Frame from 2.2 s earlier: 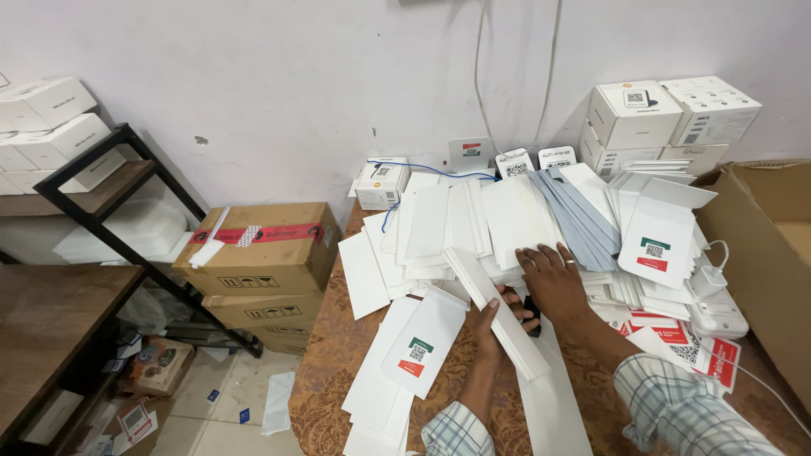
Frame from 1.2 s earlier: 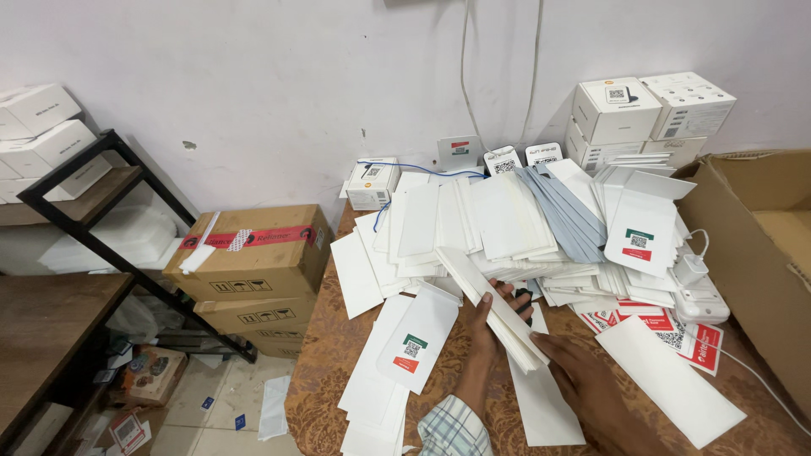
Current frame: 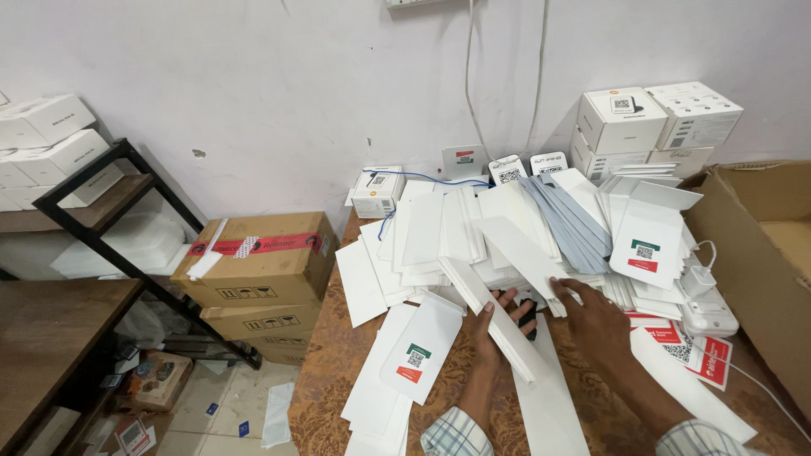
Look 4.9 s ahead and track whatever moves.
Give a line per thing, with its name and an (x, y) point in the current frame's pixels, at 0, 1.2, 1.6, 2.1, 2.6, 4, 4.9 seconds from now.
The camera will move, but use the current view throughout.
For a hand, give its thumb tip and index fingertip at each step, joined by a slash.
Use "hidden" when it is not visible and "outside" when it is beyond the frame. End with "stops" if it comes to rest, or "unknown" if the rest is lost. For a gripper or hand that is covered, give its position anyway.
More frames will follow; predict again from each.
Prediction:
white envelope: hidden (507, 228) (524, 253) hidden hidden hidden hidden
left hand: (492, 303)/(497, 290) (486, 303)/(489, 289) (492, 304)/(488, 289) (492, 310)/(509, 302) (496, 304)/(492, 288) stops
right hand: (569, 311)/(554, 278) (521, 288)/(515, 259) (567, 304)/(548, 273) (560, 377)/(538, 346) (535, 293)/(513, 260) (555, 334)/(532, 309) (547, 306)/(538, 274)

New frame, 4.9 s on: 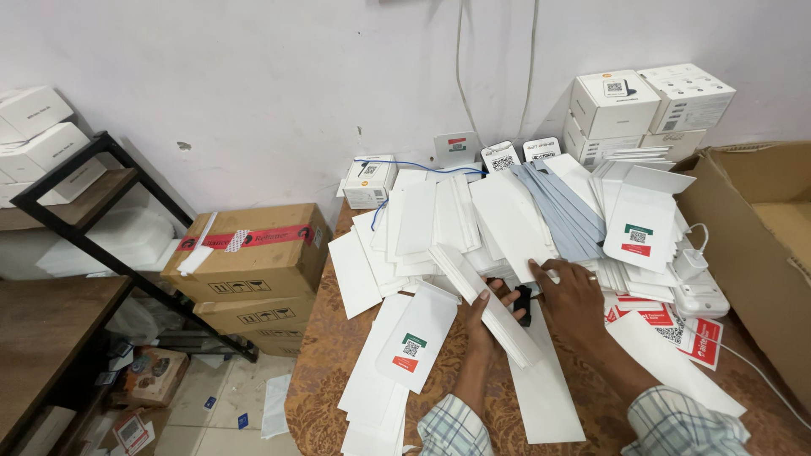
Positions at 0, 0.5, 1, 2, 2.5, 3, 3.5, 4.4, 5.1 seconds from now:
thick stack of white envelopes: (485, 305) (487, 307) (488, 308) (489, 309) (488, 306) (503, 309) (523, 298) (486, 305) (495, 308)
white envelope: hidden hidden (508, 215) (506, 294) hidden hidden hidden hidden hidden
left hand: (487, 291)/(485, 278) (480, 293)/(488, 277) (478, 293)/(488, 278) (479, 294)/(491, 277) (493, 296)/(488, 279) (530, 324)/(499, 277) (554, 342)/(509, 277) (502, 303)/(482, 276) (494, 300)/(497, 284)
right hand: (542, 295)/(533, 263) (545, 360)/(527, 333) (527, 289)/(515, 254) (554, 345)/(542, 318) (529, 388)/(521, 333) (534, 383)/(527, 336) (549, 297)/(536, 261) (562, 313)/(556, 287) (545, 297)/(539, 272)

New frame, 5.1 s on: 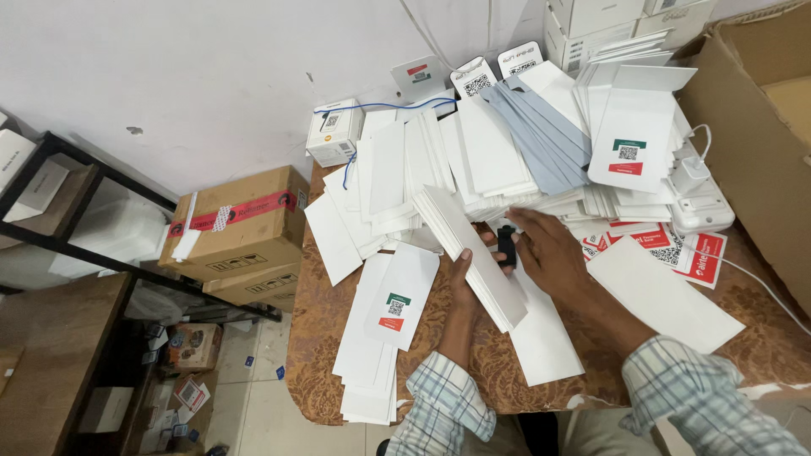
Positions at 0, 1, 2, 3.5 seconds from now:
white envelope: hidden (492, 146) (494, 170) hidden
right hand: (519, 241)/(511, 215) (529, 284)/(513, 263) (512, 219)/(499, 197) (513, 224)/(500, 203)

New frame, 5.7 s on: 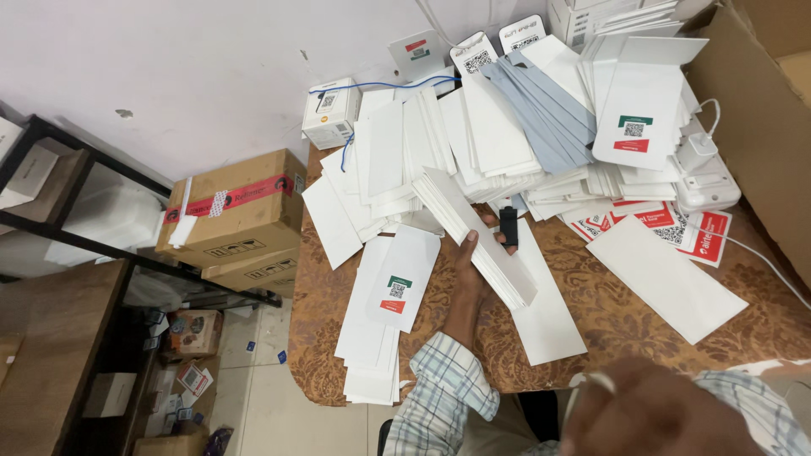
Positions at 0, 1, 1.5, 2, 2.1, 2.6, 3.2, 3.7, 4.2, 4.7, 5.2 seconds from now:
thick stack of white envelopes: (474, 238) (466, 239) (464, 241) (472, 244) (476, 243) (505, 238) (501, 240) (513, 236) (511, 239) (519, 221) (719, 140)
white envelope: (498, 127) (494, 151) (471, 225) hidden hidden hidden hidden hidden hidden hidden hidden
left hand: (475, 231)/(483, 218) (463, 231)/(472, 217) (463, 232)/(468, 211) (496, 246)/(465, 210) (511, 257)/(469, 211) (542, 286)/(489, 219) (544, 285)/(488, 221) (544, 284)/(495, 218) (545, 281)/(493, 219) (576, 258)/(511, 208) outside/(723, 139)
right hand: (609, 430)/(608, 430) (521, 212)/(508, 186) (531, 273)/(519, 251) (516, 319)/(518, 268) (517, 317)/(518, 268) (515, 311)/(525, 266) (512, 316)/(531, 256) (508, 298)/(504, 224) (509, 313)/(538, 215) (549, 286)/(577, 226) (797, 245)/outside

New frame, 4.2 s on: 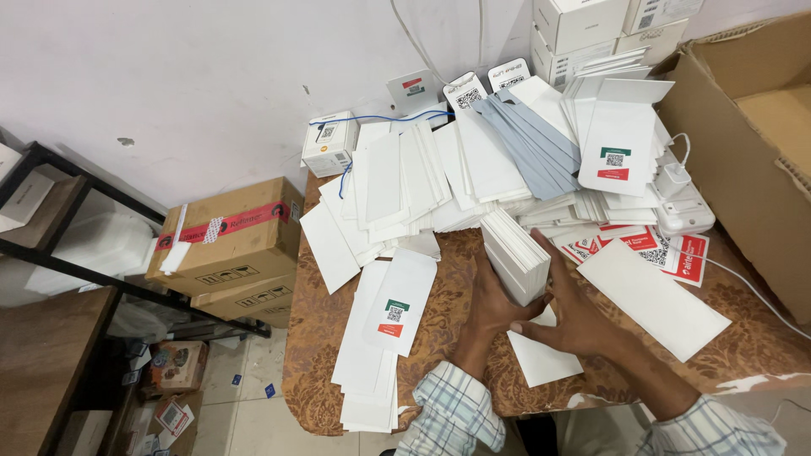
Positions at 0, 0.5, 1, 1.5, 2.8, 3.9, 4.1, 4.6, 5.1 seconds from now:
thick stack of white envelopes: (514, 256) (521, 238) (691, 161) outside outside (810, 84) stops
left hand: (549, 297)/(496, 238) (577, 272)/(513, 227) outside/(705, 160) outside outside/(810, 147) (713, 230)/(720, 197) unknown
right hand: (515, 327)/(539, 232) (553, 300)/(577, 241) (780, 253)/outside outside outside (804, 120)/outside (782, 123)/outside (756, 148)/(783, 117) (573, 192)/(575, 164)

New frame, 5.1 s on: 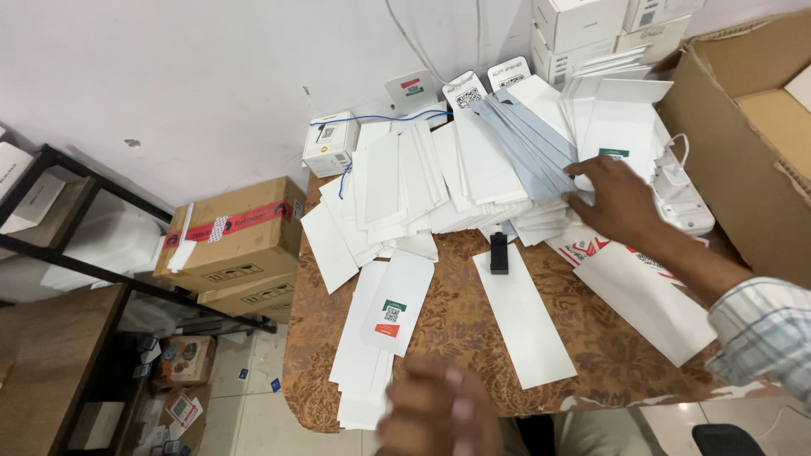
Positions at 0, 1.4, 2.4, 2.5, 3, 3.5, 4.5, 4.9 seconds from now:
white envelope: hidden (492, 163) (491, 177) (492, 181) (496, 193) (495, 199) hidden hidden
left hand: outside/(436, 445) (453, 252)/(468, 223) (455, 256)/(460, 229) (456, 256)/(461, 229) (457, 255)/(461, 228) (456, 256)/(459, 228) (452, 261)/(448, 231) (451, 258)/(445, 231)
right hand: (570, 200)/(572, 171) (503, 305)/(490, 283) (514, 232)/(501, 212) (516, 238)/(503, 217) (514, 250)/(510, 234) (529, 253)/(521, 237) (500, 316)/(493, 300) (513, 257)/(505, 235)

